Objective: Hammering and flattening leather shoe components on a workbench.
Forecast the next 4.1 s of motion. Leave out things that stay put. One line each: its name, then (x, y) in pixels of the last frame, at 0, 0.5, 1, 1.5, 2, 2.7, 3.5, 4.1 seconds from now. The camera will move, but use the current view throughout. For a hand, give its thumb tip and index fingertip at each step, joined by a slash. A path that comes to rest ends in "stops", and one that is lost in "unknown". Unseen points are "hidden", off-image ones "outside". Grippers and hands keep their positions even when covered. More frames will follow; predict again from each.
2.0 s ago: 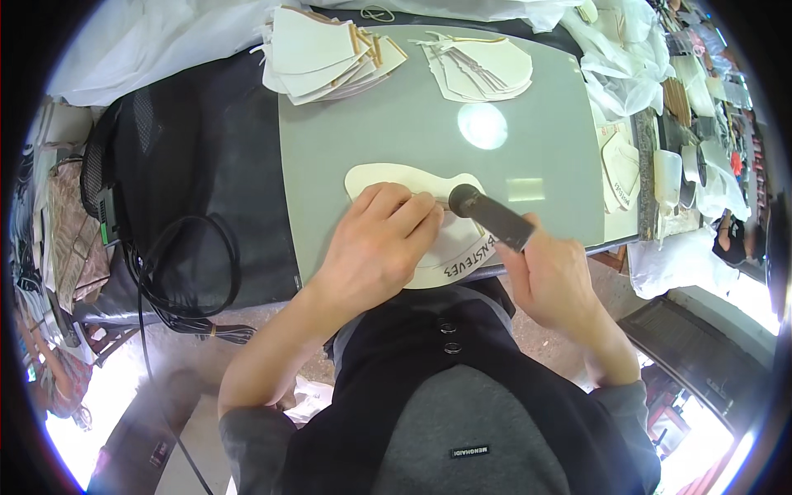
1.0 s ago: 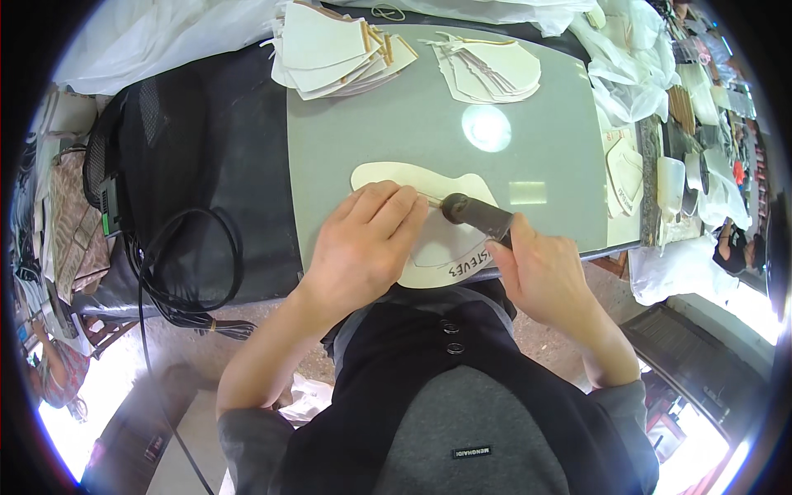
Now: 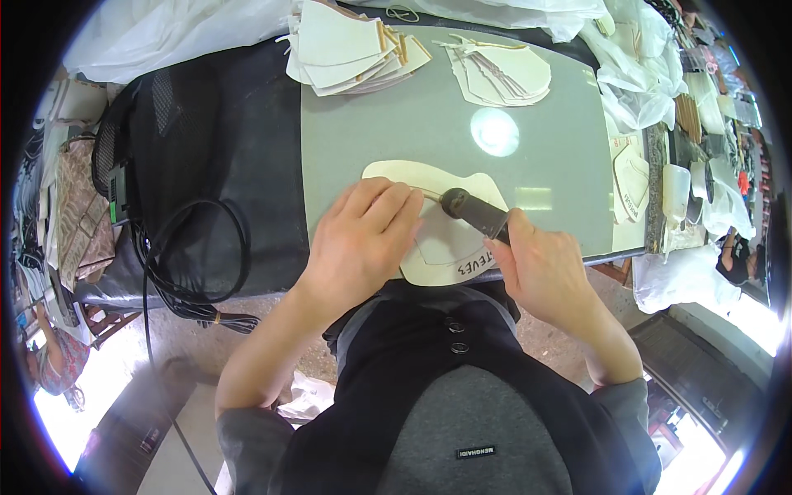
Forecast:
hammer with wooden handle: (488, 219) (498, 200) (476, 198) (472, 198) (461, 194) (475, 196) (476, 188) (478, 189)
left hand: (404, 226)/(417, 195) (407, 222)/(415, 197) (405, 225)/(412, 198) (407, 225)/(412, 198) (409, 224)/(409, 198) (399, 195)/(390, 160) (404, 220)/(412, 198) (405, 190)/(401, 191)
right hand: (486, 240)/(517, 241) (481, 231)/(510, 228) (476, 225)/(504, 222) (475, 219)/(507, 218) (470, 213)/(501, 210) (475, 222)/(500, 216) (476, 216)/(501, 212) (479, 216)/(500, 214)

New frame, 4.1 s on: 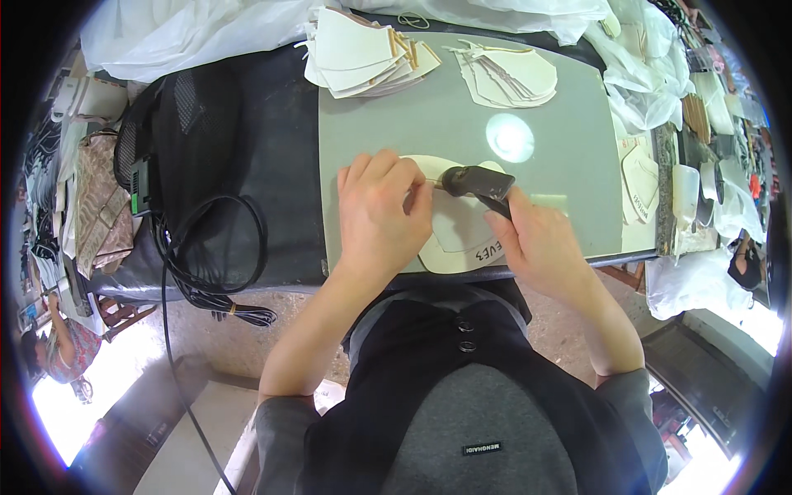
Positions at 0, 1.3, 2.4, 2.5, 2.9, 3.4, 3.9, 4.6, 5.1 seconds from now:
hammer with wooden handle: (488, 188) (526, 198) (521, 177) (523, 176) (525, 175) (521, 173) (528, 166) (518, 165) (519, 164)
cream template card with black lettering: (455, 238) (462, 225) (471, 215) stops
white leather piece with tan edge: (453, 218) (468, 217) (480, 225) (488, 225) (486, 222) (511, 239) (499, 25) stops
left hand: (418, 189)/(414, 190) (420, 216)/(414, 157) (418, 180)/(410, 173) (412, 178)/(405, 167) (406, 169)/(404, 167) (434, 185)/(421, 162) (401, 23)/outside (505, 75)/(495, 56) (510, 75)/(500, 58)
right hand: (488, 214)/(509, 213) (519, 216)/(542, 209) (518, 187)/(514, 217) (518, 189)/(513, 218) (520, 183)/(516, 214) (516, 182)/(514, 212) (524, 174)/(516, 204) (510, 177)/(506, 203) (512, 175)/(507, 203)

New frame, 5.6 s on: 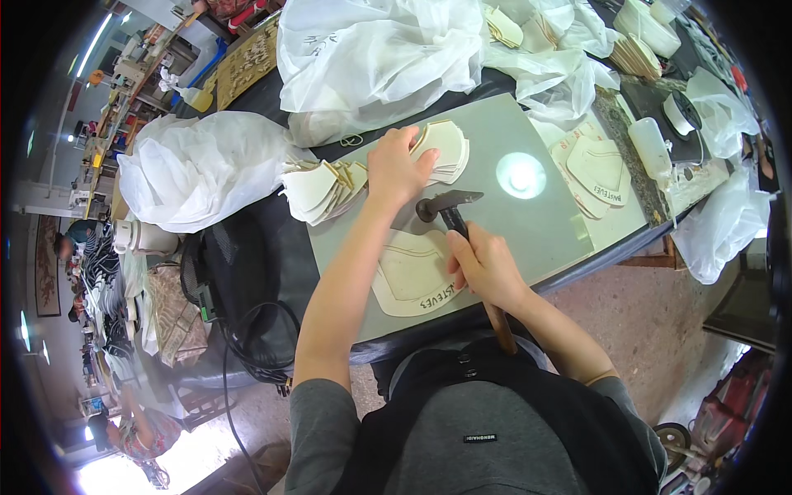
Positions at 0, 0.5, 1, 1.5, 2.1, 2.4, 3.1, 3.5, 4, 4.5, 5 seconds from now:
hammer with wooden handle: (455, 223) (455, 223) (453, 222) (451, 208) (449, 214) (451, 216) (467, 247) (484, 257) (484, 253) (484, 249) (478, 257)
cream template card with black lettering: (415, 272) (415, 272) (415, 272) (415, 272) (428, 291) (422, 290) (420, 287) (420, 287) (420, 287) (420, 287) (413, 286)
white leather piece with tan edge: (442, 145) (444, 153) (384, 139) (427, 269) (424, 274) (414, 277) (426, 278) (433, 277) (434, 281) (437, 282) (427, 280)
left hand: (434, 153)/(424, 142) (435, 164)/(436, 128) (386, 142)/(386, 126) (419, 274)/(414, 250) (426, 280)/(415, 254) (404, 281)/(387, 252) (407, 281)/(393, 254) (411, 280)/(415, 256) (417, 276)/(429, 264) (417, 278)/(432, 266) (410, 278)/(420, 264)
right hand: (449, 234)/(461, 255) (447, 236)/(459, 255) (447, 233)/(459, 253) (445, 220)/(464, 246) (444, 228)/(458, 248) (443, 228)/(456, 246) (471, 263)/(497, 258) (484, 278)/(509, 272) unknown

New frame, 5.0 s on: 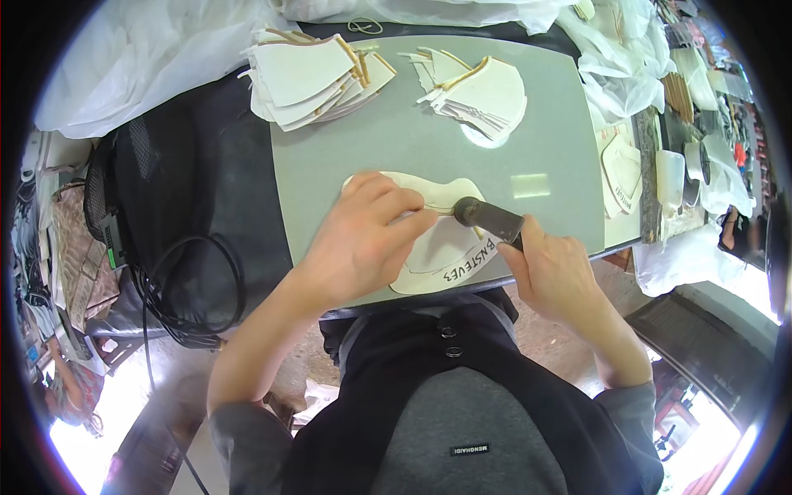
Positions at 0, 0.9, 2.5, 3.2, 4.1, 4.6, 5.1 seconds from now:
hammer with wooden handle: (499, 224) (487, 225) (468, 211) (489, 208) (448, 209) (452, 176) (478, 203)
left hand: (410, 231)/(433, 218) (400, 234)/(422, 216) (392, 231)/(401, 205) (386, 226)/(397, 206) (383, 246)/(390, 217) (385, 241)/(388, 221) (394, 193)/(389, 191)
right hand: (498, 247)/(529, 245) (487, 249)/(517, 244) (468, 239)/(496, 230) (471, 239)/(497, 231) (455, 232)/(487, 222) (454, 208)/(488, 205) (478, 232)/(497, 221)

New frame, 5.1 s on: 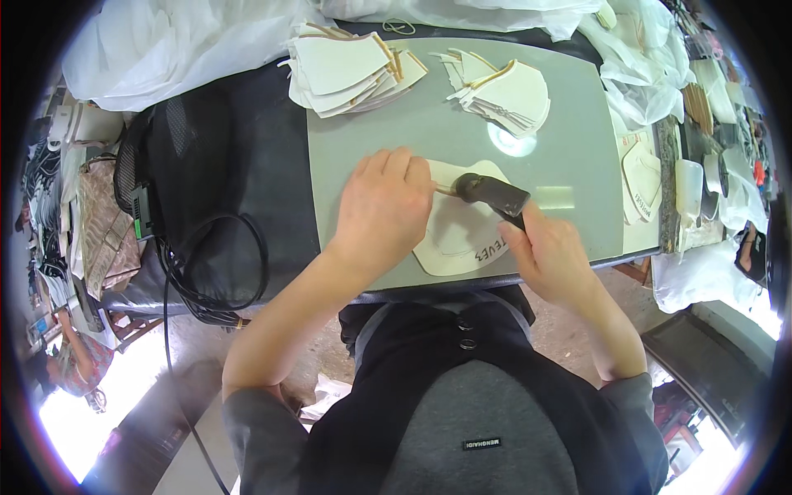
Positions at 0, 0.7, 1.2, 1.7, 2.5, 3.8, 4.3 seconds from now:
hammer with wooden handle: (501, 199) (508, 204) (507, 204) (506, 203) (507, 201) (466, 196) (466, 182)
left hand: (421, 184)/(417, 182) (410, 196)/(425, 179) (418, 198)/(425, 190) (403, 201)/(416, 185) (403, 213)/(431, 191) (407, 216)/(417, 195) (406, 216)/(414, 195)
right hand: (500, 227)/(519, 218) (502, 229)/(522, 222) (500, 229)/(524, 223) (506, 229)/(523, 216) (506, 228)/(533, 225) (479, 220)/(511, 214) (476, 208)/(508, 199)

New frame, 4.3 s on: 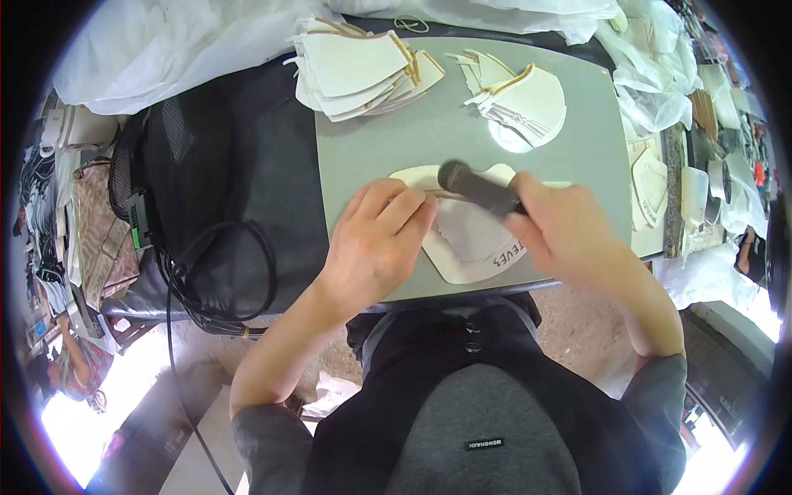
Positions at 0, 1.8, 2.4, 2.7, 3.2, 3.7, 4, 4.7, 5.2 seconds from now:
hammer with wooden handle: (489, 194) (542, 226) (541, 199) (542, 199) (582, 183) (624, 245) (624, 245) (624, 245) (564, 200)
white leather piece with tan edge: (463, 229) (457, 225) (453, 225) (455, 232) (470, 235) (481, 258) (466, 248) (430, 144) (346, 68)
left hand: (420, 224)/(430, 203) (411, 222)/(419, 182) (412, 189)/(406, 187) (430, 209)/(420, 197) (439, 209)/(411, 160) (471, 213)/(473, 206) (448, 179)/(457, 186) (377, 78)/(373, 89) (519, 93)/(501, 63)
right hand: (494, 219)/(525, 209) (540, 250)/(559, 244) (525, 210)/(520, 237) (522, 209)/(520, 236) (551, 190)/(560, 195) (500, 237)/(496, 233) (487, 228)/(488, 226) (502, 205)/(497, 200) (535, 203)/(560, 167)

